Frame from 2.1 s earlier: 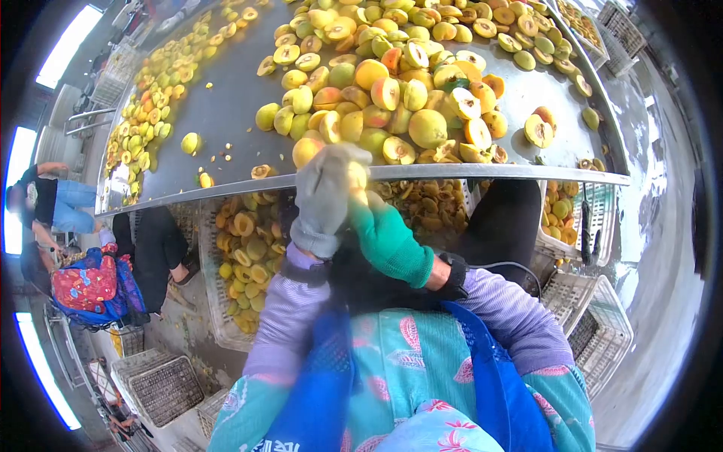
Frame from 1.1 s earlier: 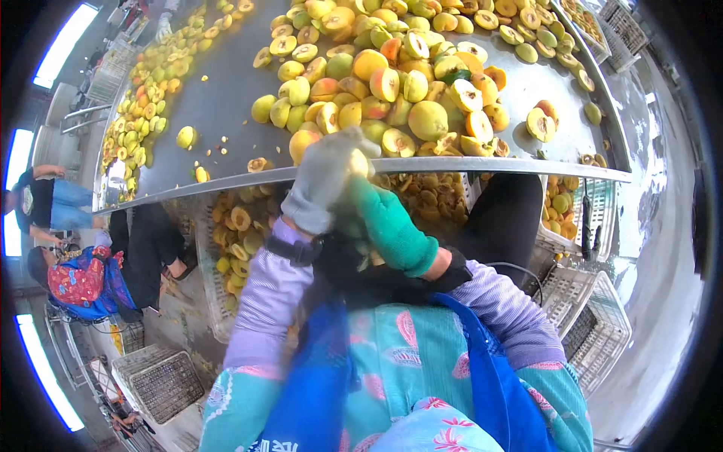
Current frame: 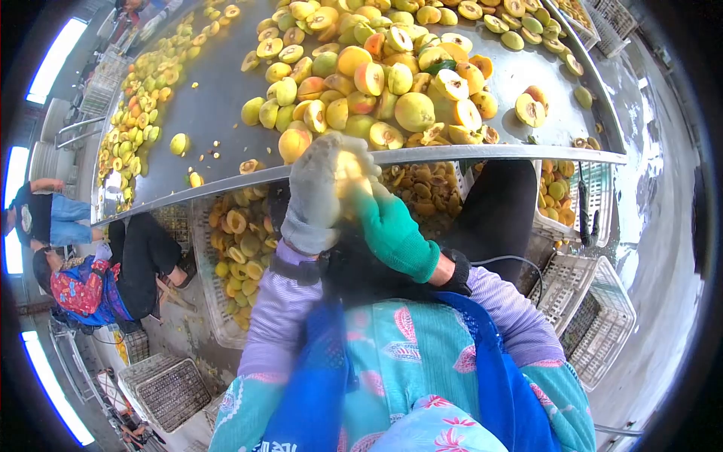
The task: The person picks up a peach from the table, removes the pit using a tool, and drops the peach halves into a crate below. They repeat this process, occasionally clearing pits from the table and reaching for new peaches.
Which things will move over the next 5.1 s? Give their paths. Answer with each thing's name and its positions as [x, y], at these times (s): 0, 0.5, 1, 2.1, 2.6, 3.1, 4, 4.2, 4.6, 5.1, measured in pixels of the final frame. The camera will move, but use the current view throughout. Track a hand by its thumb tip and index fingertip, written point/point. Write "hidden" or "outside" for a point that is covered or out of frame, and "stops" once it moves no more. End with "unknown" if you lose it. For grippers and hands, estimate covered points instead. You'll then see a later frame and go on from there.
wooden-handled pitting tool: [356, 200] hidden hidden hidden hidden [324, 210] [348, 210] [342, 216] [349, 215] [354, 215]
yellow peach half: [348, 171] [361, 164] [358, 148] hidden hidden hidden hidden hidden hidden hidden
orange-yellow peach half: [295, 144] [295, 144] [295, 144] [252, 141] [337, 156] [305, 181] [354, 154] [355, 146] [371, 132] [366, 137]
left hand: [341, 146]/[361, 150] [354, 159]/[364, 154] [367, 137]/[371, 142] [251, 144]/[263, 125] [340, 177]/[335, 159] [287, 166]/[300, 152] [344, 147]/[355, 145] [352, 136]/[354, 137] [364, 136]/[368, 131] [367, 138]/[370, 134]
right hand: [355, 190]/[353, 193] [343, 215]/[347, 209] [350, 171]/[345, 202] [387, 180]/[380, 169] [373, 173]/[367, 150] [314, 210]/[331, 206] [333, 195]/[321, 214] [336, 171]/[331, 202] [340, 167]/[333, 198] [351, 161]/[340, 193]

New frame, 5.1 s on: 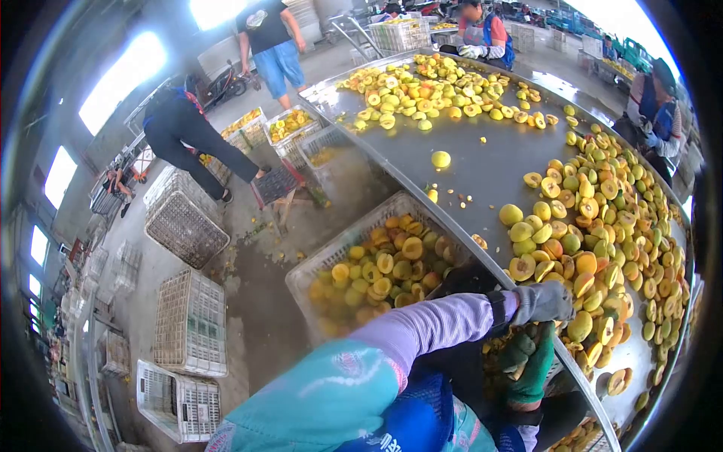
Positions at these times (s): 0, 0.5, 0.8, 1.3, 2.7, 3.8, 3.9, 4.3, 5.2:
wooden-handled pitting tool: [526, 348] [541, 373] [534, 370] [517, 382] [530, 363] [534, 344] [538, 333] [536, 335] [535, 359]
orange-yellow peach half: [561, 316] [475, 277] hidden hidden hidden hidden hidden hidden hidden
yellow-green peach half: [521, 232] [521, 232] [526, 227] [518, 268] [533, 322] hidden hidden hidden hidden
yellow peach half: hidden hidden hidden hidden [549, 285] [542, 301] [546, 307] [554, 322] [557, 329]
left hand: [567, 319]/[567, 318] [490, 283]/[493, 270] [526, 233]/[533, 223] [533, 253]/[543, 262] [557, 299]/[555, 320] [543, 297]/[556, 292] [545, 309]/[560, 299] [561, 310]/[561, 321] [572, 312]/[562, 333]
right hand: [554, 323]/[538, 332] [561, 346]/[541, 364] [552, 352]/[530, 360] [536, 359]/[514, 365] [544, 338]/[529, 355] [544, 325]/[530, 328] [539, 330]/[533, 327] [537, 333]/[529, 331] [552, 334]/[539, 351]

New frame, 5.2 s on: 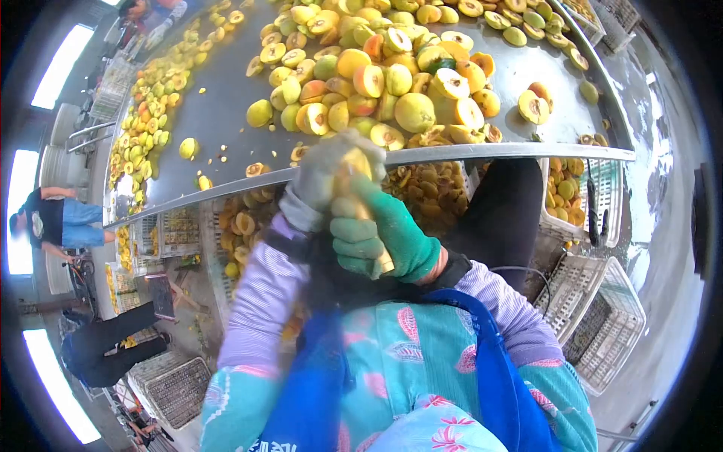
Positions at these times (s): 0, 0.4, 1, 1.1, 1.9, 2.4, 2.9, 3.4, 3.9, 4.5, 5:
wooden-handled pitting tool: [366, 220] [387, 223] [351, 181] [354, 183] [355, 228] [379, 231] [333, 166] [340, 181] [347, 182] [352, 233] [379, 234]
yellow peach half: [356, 166] [256, 216] hidden hidden hidden hidden hidden hidden hidden hidden hidden
yellow peach half: hidden hidden [326, 160] [332, 163] [344, 171] hidden hidden hidden hidden hidden hidden
yellow peach half: [313, 119] [313, 119] [313, 119] [313, 119] [313, 119] [313, 119] [322, 148] [321, 164] [339, 159] [347, 178] hidden
left hand: [348, 134]/[375, 156] [253, 190]/[255, 192] [312, 130]/[339, 135] [312, 130]/[341, 137] [337, 136]/[361, 157] [275, 136]/[268, 124] [321, 139]/[325, 126] [311, 148]/[315, 134] [319, 139]/[339, 140] [340, 145]/[362, 159] [295, 126]/[277, 124]
right hand: [356, 176]/[354, 214] [382, 187]/[372, 214] [343, 181]/[353, 185] [347, 182]/[353, 189] [343, 179]/[341, 219] [370, 192]/[363, 222] [327, 166]/[339, 169] [335, 180]/[339, 180] [340, 197]/[333, 181] [339, 185]/[336, 226] [373, 199]/[366, 229]

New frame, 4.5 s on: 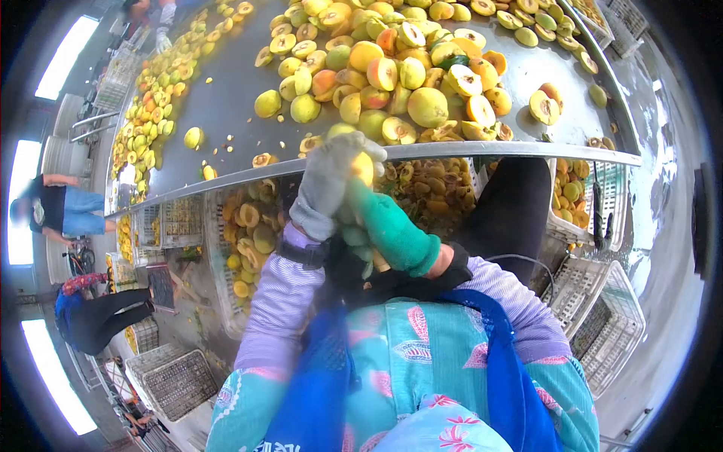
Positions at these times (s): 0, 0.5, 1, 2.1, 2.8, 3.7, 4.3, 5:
wooden-handled pitting tool: [364, 226] [390, 228] [349, 152] [361, 203] [354, 201] [345, 147] [366, 202] [350, 216]
yellow-green peach half: [305, 108] [301, 103] [325, 130] [364, 139] [341, 145] hidden hidden hidden
yellow-green peach half: [268, 104] [268, 104] [268, 104] [268, 104] [268, 104] [320, 128] [362, 137] [344, 158]
left hand: [355, 135]/[376, 151] [305, 116]/[287, 114] [306, 114]/[327, 107] [374, 117]/[379, 136] [326, 129]/[344, 132] [298, 103]/[325, 96] [359, 110]/[368, 117] [342, 134]/[350, 136]
right hand: [352, 177]/[348, 218] [385, 192]/[376, 222] [346, 160]/[347, 158] [358, 150]/[346, 184] [354, 156]/[354, 195] [337, 159]/[346, 148] [356, 152]/[339, 176] [335, 165]/[332, 206]

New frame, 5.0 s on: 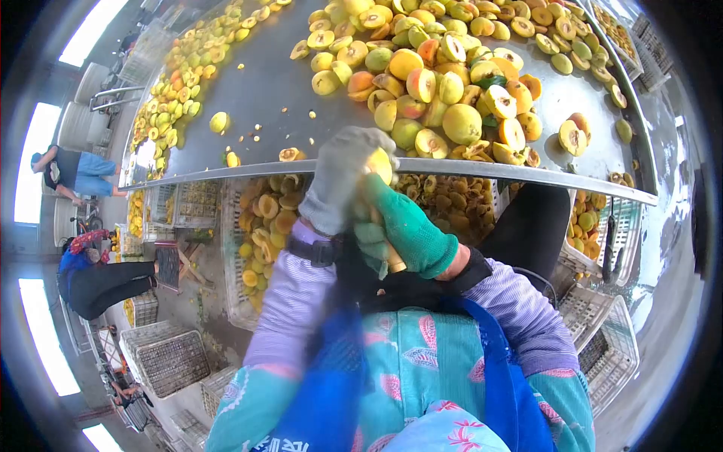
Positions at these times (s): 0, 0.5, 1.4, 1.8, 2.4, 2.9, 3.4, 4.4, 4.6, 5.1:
wooden-handled pitting tool: [380, 226] [422, 243] [387, 165] [398, 212] [441, 241] [421, 183] [400, 182] [409, 224] [420, 213] [405, 242]
yellow peach half: [325, 82] [325, 82] [384, 139] [391, 153] [281, 177] hidden hidden hidden hidden hidden
yellow peach half: hidden hidden hidden hidden hidden [364, 133] [388, 160] [403, 173] [422, 154] [301, 187]
left hand: [380, 143]/[387, 145] [289, 127]/[280, 125] [368, 113]/[386, 122] [382, 124]/[405, 142] [297, 164]/[294, 164] [349, 120]/[370, 117] [390, 152]/[391, 134] [380, 141]/[402, 136] [405, 125]/[416, 141] [287, 160]/[318, 161]
right hand: [370, 173]/[363, 214] [418, 205]/[410, 229] [378, 169]/[387, 173] [390, 168]/[387, 204] [435, 208]/[428, 229] [418, 180]/[412, 193] [394, 178]/[387, 186] [407, 180]/[396, 204] [421, 166]/[404, 199] [409, 190]/[414, 237]

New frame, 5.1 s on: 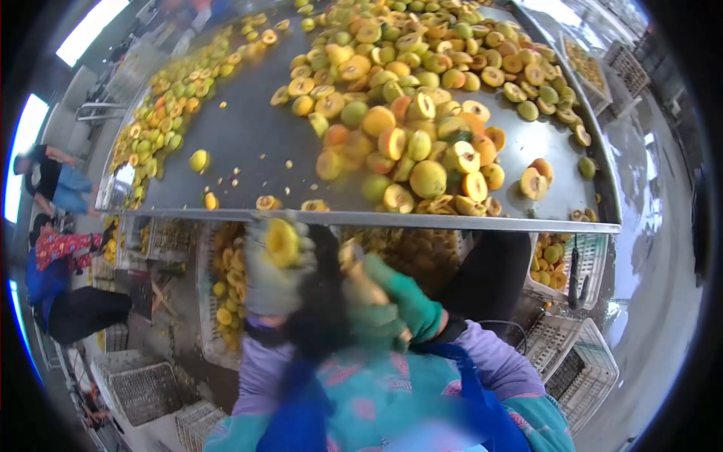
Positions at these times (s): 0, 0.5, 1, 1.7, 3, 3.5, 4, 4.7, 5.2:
wooden-handled pitting tool: [374, 294] [398, 264] [375, 224] [367, 234] [369, 274] [362, 266] [372, 259] [379, 248] [370, 231]
orange-yellow peach half: [330, 165] [339, 171] [340, 196] [357, 210] [387, 205] [378, 189] [394, 193] [401, 183] [378, 192]
left hand: [270, 217]/[297, 218] [340, 174]/[337, 154] [337, 190]/[345, 185] [349, 194]/[349, 184] [374, 184]/[382, 192] [377, 173]/[386, 182] [394, 192]/[395, 190] [399, 179]/[402, 180] [382, 176]/[392, 179]
right hand: [378, 249]/[382, 290] [393, 237]/[385, 262] [365, 205]/[364, 204] [363, 232]/[361, 237] [372, 227]/[353, 257] [362, 215]/[348, 243] [372, 215]/[357, 234] [375, 208]/[362, 227] [368, 227]/[365, 213]

